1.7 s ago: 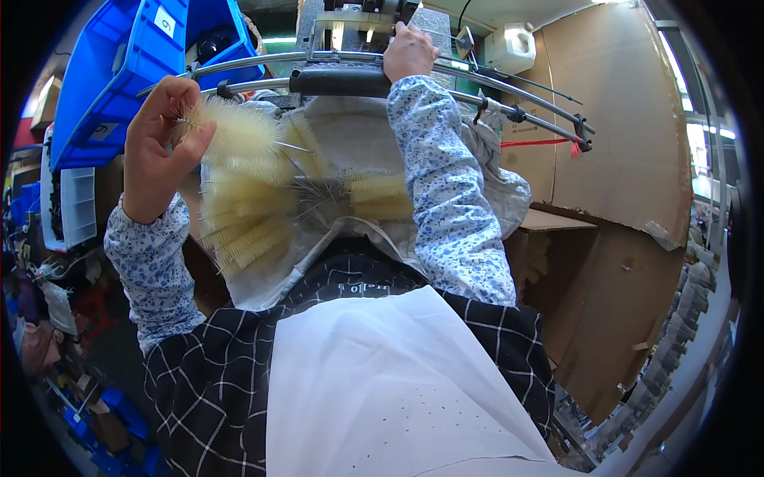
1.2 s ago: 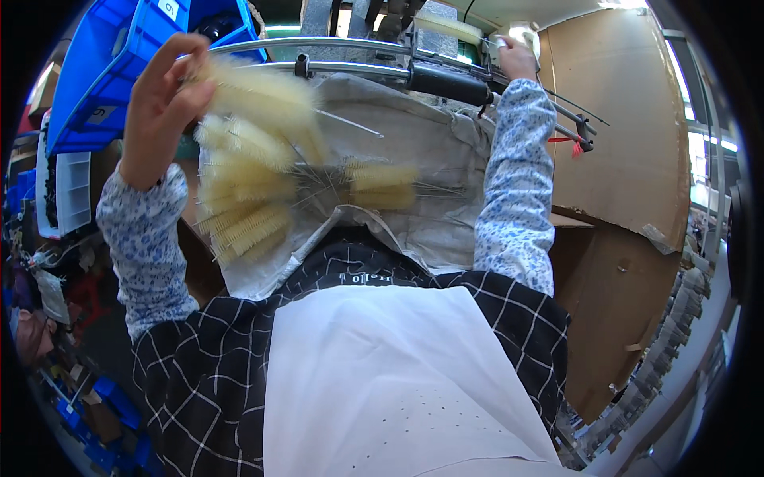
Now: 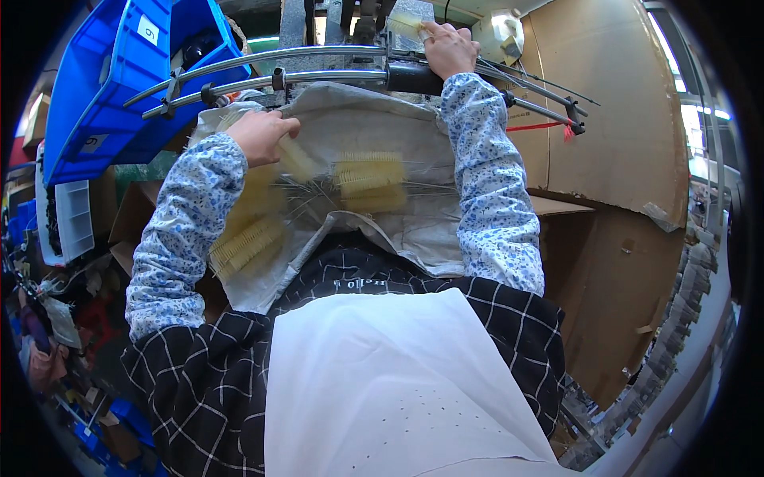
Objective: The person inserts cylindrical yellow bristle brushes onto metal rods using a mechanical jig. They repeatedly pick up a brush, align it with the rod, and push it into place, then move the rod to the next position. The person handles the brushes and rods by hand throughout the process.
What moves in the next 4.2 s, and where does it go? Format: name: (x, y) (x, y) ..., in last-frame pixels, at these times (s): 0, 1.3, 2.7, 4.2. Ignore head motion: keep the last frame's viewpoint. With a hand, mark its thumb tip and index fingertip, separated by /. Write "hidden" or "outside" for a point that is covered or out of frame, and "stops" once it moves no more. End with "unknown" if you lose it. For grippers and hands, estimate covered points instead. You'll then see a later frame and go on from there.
yellow bristle brush: (409, 27) (352, 16) (405, 92) (458, 199)
yellow bristle brush: hidden (228, 168) (312, 208) (479, 258)
sliding jig carriage with black grip: (420, 78) (353, 74) (430, 80) (430, 80)
red strap: (534, 126) (534, 126) (534, 126) (583, 208)
left hand: (272, 153)/(289, 134) (189, 178)/(190, 142) (301, 159)/(302, 137) (473, 237)/(475, 219)
right hand: (430, 38)/(426, 24) (401, 34)/(402, 25) (498, 124)/(484, 110) (604, 276)/(599, 268)

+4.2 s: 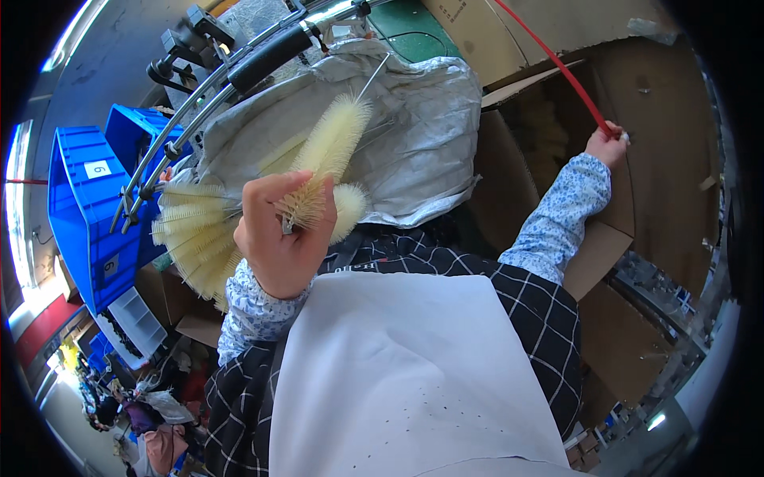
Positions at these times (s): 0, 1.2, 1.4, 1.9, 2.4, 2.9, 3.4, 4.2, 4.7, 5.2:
yellow bristle brush: (328, 149) (334, 152) (335, 153) (344, 158) (347, 161) (274, 163) (266, 144) stops
yellow bristle brush: (345, 209) (357, 207) (357, 206) (361, 214) (328, 220) (303, 226) (237, 233) (253, 14) (249, 9) outside
yellow bristle brush: hidden hidden hidden hidden hidden hidden hidden (190, 226) (154, 252) (132, 268)
sliding jig carriage with black grip: (270, 58) (270, 58) (270, 58) (270, 58) (270, 58) (270, 58) (270, 58) (303, 46) (303, 45) (320, 38)
red strap: (556, 62) (469, 62) (464, 60) (463, 60) (463, 54) outside stops
left hand: (330, 188)/(296, 175) (343, 189)/(314, 175) (346, 193)/(316, 181) (353, 202)/(333, 184) (349, 211)/(337, 185) (246, 180)/(239, 178) (187, 226)/(178, 227) (186, 239)/(176, 216) (140, 263)/(127, 248) (105, 294)/(92, 282)
right hand: (630, 132)/(620, 125) (396, 114)/(393, 105) (400, 110)/(394, 105) (401, 112)/(396, 108) (407, 105)/(402, 97) (375, 90)/(384, 50) (274, 178)/(268, 163) (273, 6)/(251, 4) (258, 7)/(241, 3) outside

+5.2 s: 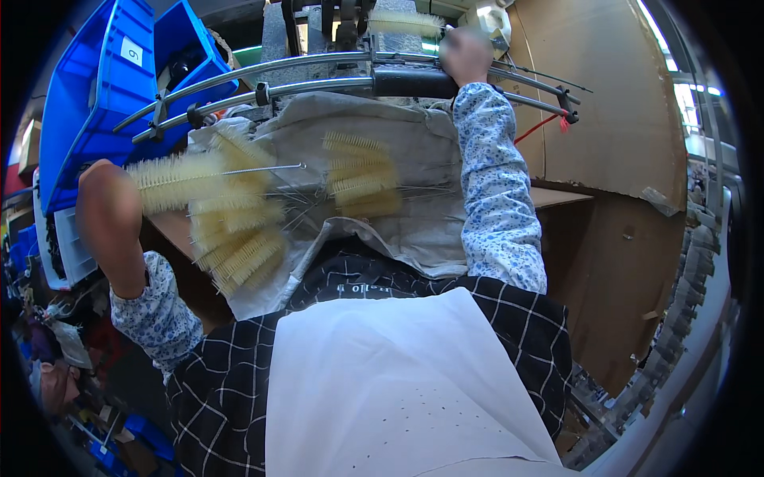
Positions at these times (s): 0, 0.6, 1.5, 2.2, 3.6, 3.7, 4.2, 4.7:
yellow bristle brush: (406, 23) (339, 19) (414, 26) (416, 21) (412, 26) (412, 25) (355, 21) (323, 22)
yellow bristle brush: (177, 181) (166, 189) (229, 224) (217, 218) stops
sliding jig carriage with black grip: (415, 82) (344, 81) (420, 85) (421, 84) (421, 84) (421, 85) (354, 82) (315, 84)
left hand: (125, 190)/(113, 165) (128, 193)/(115, 169) (174, 239)/(165, 228) (172, 234)/(162, 223) (179, 224)/(170, 212) (180, 224)/(171, 212) unknown
right hand: (444, 45)/(451, 28) (390, 38)/(390, 28) (466, 35)/(467, 24) (461, 27)/(457, 21) (453, 47)/(462, 28) (453, 46)/(458, 28) (399, 39)/(400, 27) (365, 33)/(370, 23)

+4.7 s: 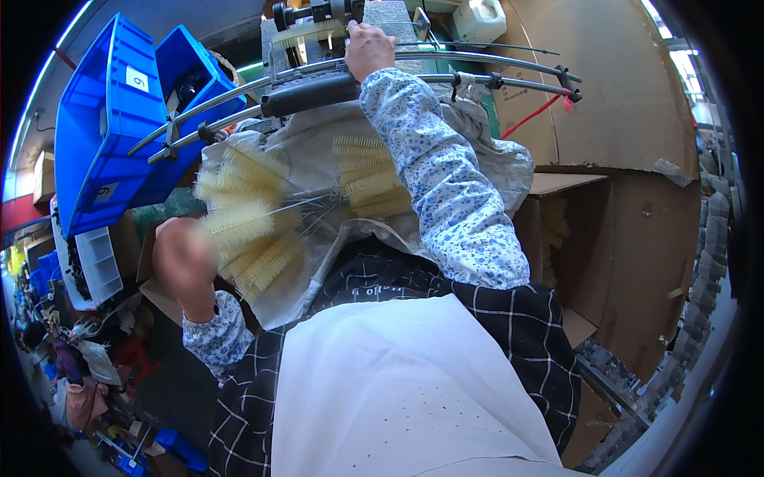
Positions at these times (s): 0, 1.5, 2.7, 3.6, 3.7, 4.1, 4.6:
yellow bristle brush: (309, 35) hidden (358, 148) stops
yellow bristle brush: (233, 224) (329, 151) (390, 25) (354, 27) (335, 28) (317, 32) (398, 22)
yellow bristle brush: hidden hidden (221, 200) (194, 220) (204, 216) (223, 200) (226, 191)
sliding jig carriage with black grip: (309, 94) (411, 83) (414, 80) (368, 84) (349, 86) (322, 92) (418, 77)
left hand: (195, 237)/(186, 225) (291, 176)/(272, 146) (186, 221)/(172, 202) (171, 237)/(155, 218) (173, 238)/(157, 219) (192, 221)/(178, 200) (183, 204)/(174, 182)
right hand: (349, 40)/(353, 29) (376, 153)/(360, 129) (411, 26)/(398, 17) (401, 37)/(398, 23) (385, 38)/(383, 27) (365, 40)/(363, 32) (452, 20)/(454, 14)

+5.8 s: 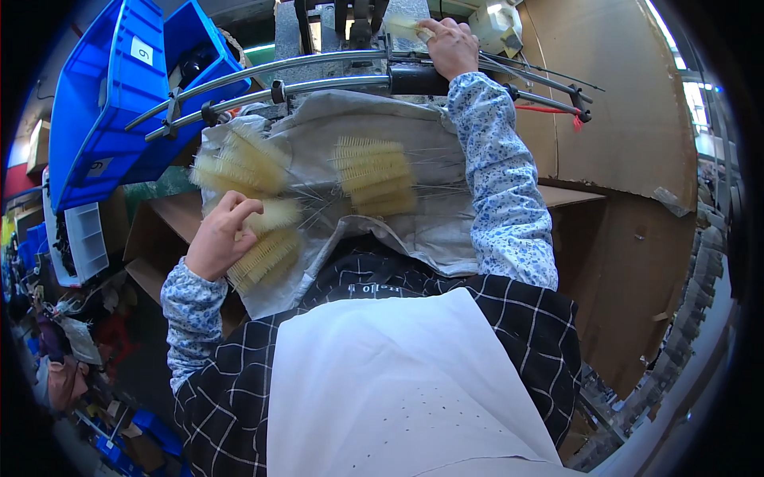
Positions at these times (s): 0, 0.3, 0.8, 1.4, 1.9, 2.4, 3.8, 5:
yellow bristle brush: (408, 29) (409, 29) (408, 28) (410, 20) (402, 20) (327, 21) (372, 159) (372, 159)
yellow bristle brush: (269, 215) (235, 221) (237, 227) (254, 219) (237, 217) (235, 223) (373, 63) (411, 21)
sliding jig carriage with black grip: (426, 80) (427, 80) (427, 80) (425, 80) (412, 81) (325, 82) (420, 82) (422, 79)
left hand: (247, 233)/(259, 210) (206, 242)/(208, 214) (206, 256)/(203, 225) (223, 245)/(223, 214) (202, 247)/(195, 215) (197, 251)/(188, 218) (255, 189)/(244, 150) (161, 231)/(147, 199)
right hand: (433, 36)/(420, 22) (437, 37)/(423, 23) (435, 36)/(424, 22) (430, 27)/(431, 10) (443, 39)/(448, 24) (377, 35)/(377, 20) (414, 78)/(397, 61) (446, 33)/(456, 16)

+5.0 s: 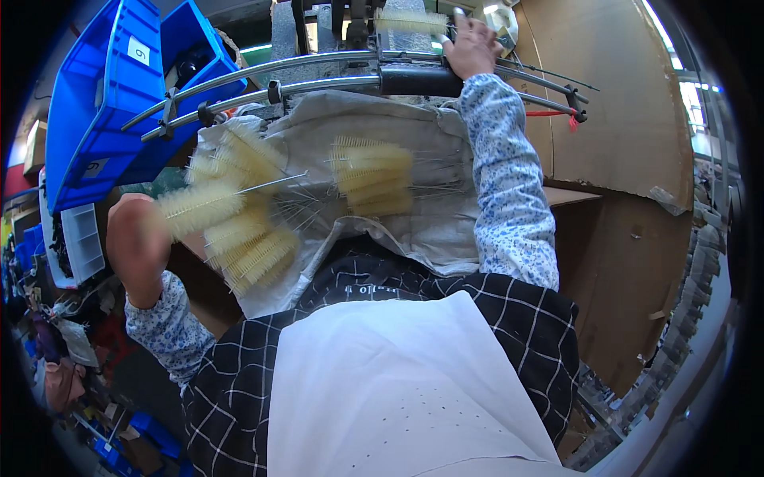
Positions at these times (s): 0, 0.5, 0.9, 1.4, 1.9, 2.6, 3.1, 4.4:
yellow bristle brush: (412, 23) (385, 21) (329, 20) (412, 22) (370, 144) stops
yellow bristle brush: (199, 207) (182, 209) (201, 196) (194, 186) (321, 117) (409, 30) (401, 26) (330, 19)
yellow bristle brush: hidden hidden hidden hidden hidden (249, 174) (226, 180) (220, 188)
sliding jig carriage with black grip: (421, 81) (393, 81) (326, 82) (425, 79) (423, 82) (420, 82) (417, 81) (325, 84)
left hand: (158, 229)/(145, 195) (146, 226)/(131, 190) (154, 216)/(141, 178) (146, 203)/(133, 179) (268, 118)/(262, 98) (232, 184)/(235, 156) (197, 193)/(198, 165) (170, 203)/(163, 172)
right hand: (447, 35)/(457, 18) (430, 39)/(432, 22) (380, 34)/(380, 23) (463, 31)/(464, 22) (471, 95)/(462, 69) (440, 41)/(429, 27) (432, 38)/(421, 25) (379, 34)/(379, 21)

